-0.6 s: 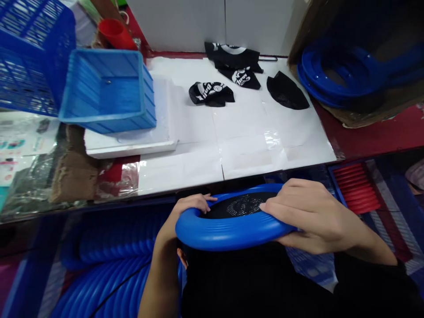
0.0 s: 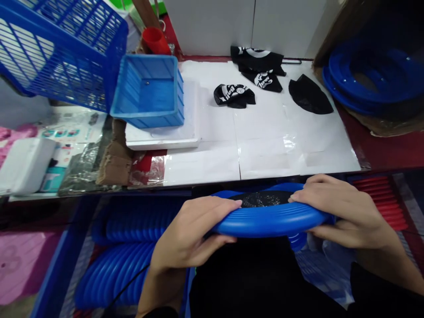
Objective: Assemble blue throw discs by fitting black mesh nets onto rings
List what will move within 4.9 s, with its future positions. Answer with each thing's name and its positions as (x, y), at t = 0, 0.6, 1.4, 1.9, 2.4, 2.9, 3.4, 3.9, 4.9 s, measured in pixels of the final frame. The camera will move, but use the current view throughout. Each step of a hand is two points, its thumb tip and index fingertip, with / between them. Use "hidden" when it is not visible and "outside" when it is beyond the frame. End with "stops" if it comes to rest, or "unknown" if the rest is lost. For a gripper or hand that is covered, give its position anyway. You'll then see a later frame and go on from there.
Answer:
blue ring disc with black mesh: (264, 209) (241, 220) (257, 200) (261, 206) (263, 207) (259, 207) (249, 209) (265, 207) (262, 211)
left hand: (235, 241)/(243, 207) (169, 208)/(182, 200) (234, 214)/(238, 190) (242, 222)/(252, 194) (242, 222)/(254, 200) (237, 223)/(246, 205) (216, 216)/(221, 198) (247, 218)/(256, 202) (246, 224)/(256, 209)
right hand: (300, 219)/(288, 203) (302, 217)/(290, 196) (289, 206)/(281, 185) (288, 220)/(278, 192) (284, 228)/(277, 206) (282, 229)/(277, 201) (279, 224)/(276, 204) (283, 222)/(276, 200) (280, 230)/(274, 208)

